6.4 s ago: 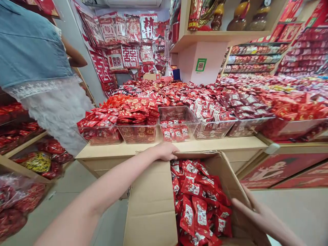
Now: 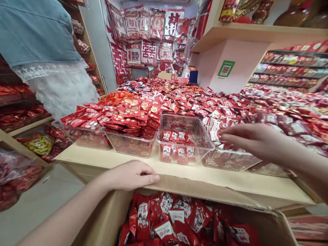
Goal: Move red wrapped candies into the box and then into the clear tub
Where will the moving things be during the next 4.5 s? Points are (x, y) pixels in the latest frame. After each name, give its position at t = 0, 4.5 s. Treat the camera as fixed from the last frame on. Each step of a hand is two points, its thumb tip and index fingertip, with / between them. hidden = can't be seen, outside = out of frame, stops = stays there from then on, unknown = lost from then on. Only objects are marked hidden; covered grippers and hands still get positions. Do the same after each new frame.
cardboard box of red candies: (184, 217) (180, 212)
left hand: (159, 179)/(158, 183) (178, 144)/(177, 142)
right hand: (225, 137)/(222, 140) (187, 146)/(183, 143)

